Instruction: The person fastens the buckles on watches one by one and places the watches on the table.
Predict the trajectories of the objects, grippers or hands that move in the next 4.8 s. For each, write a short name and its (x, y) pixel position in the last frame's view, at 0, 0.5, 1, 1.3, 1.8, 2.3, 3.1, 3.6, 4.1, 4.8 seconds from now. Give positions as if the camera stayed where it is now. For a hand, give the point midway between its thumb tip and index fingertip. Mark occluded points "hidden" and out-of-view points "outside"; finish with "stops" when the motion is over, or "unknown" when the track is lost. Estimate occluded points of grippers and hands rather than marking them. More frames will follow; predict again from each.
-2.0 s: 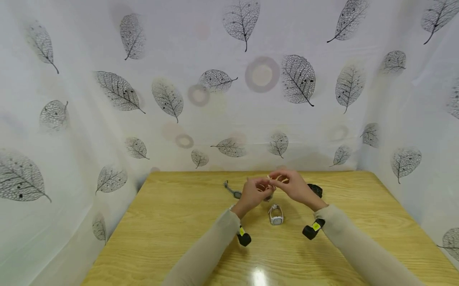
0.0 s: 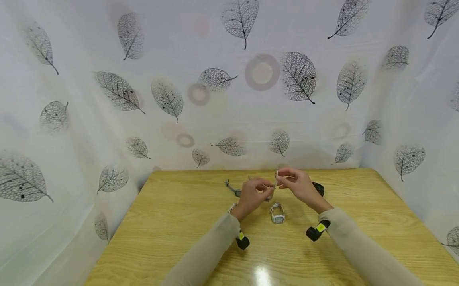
right hand: (276, 176) (275, 177) (273, 177) (273, 178) (272, 178) (272, 177) (272, 183) (270, 188) (270, 191) (271, 186)

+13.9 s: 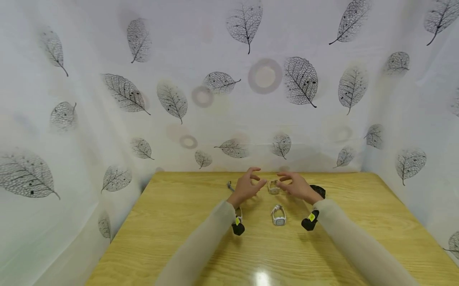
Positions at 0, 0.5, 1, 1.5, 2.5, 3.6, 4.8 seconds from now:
left hand: (264, 175) (260, 175) (245, 174) (234, 177) (233, 187) (233, 188) (234, 180)
right hand: (277, 179) (272, 178) (259, 179) (253, 181) (247, 186) (246, 182) (247, 177)

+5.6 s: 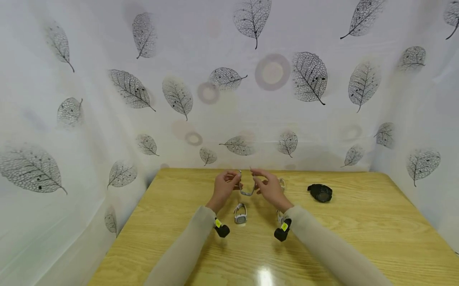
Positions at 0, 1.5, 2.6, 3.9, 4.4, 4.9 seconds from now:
left hand: (240, 175) (241, 172) (245, 179) (247, 181) (245, 180) (248, 184)
right hand: (252, 174) (250, 181) (251, 181) (250, 185) stops

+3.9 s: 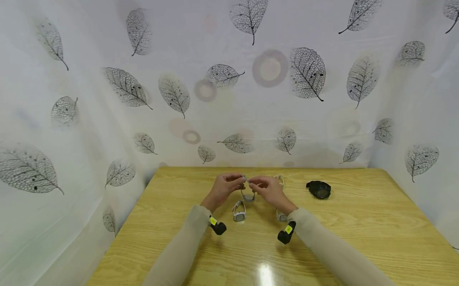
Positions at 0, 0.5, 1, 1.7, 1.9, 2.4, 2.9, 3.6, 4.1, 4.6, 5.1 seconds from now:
right hand: (248, 183) (249, 183) (247, 184) (247, 187) (247, 186) (249, 174) (247, 176) (251, 175) stops

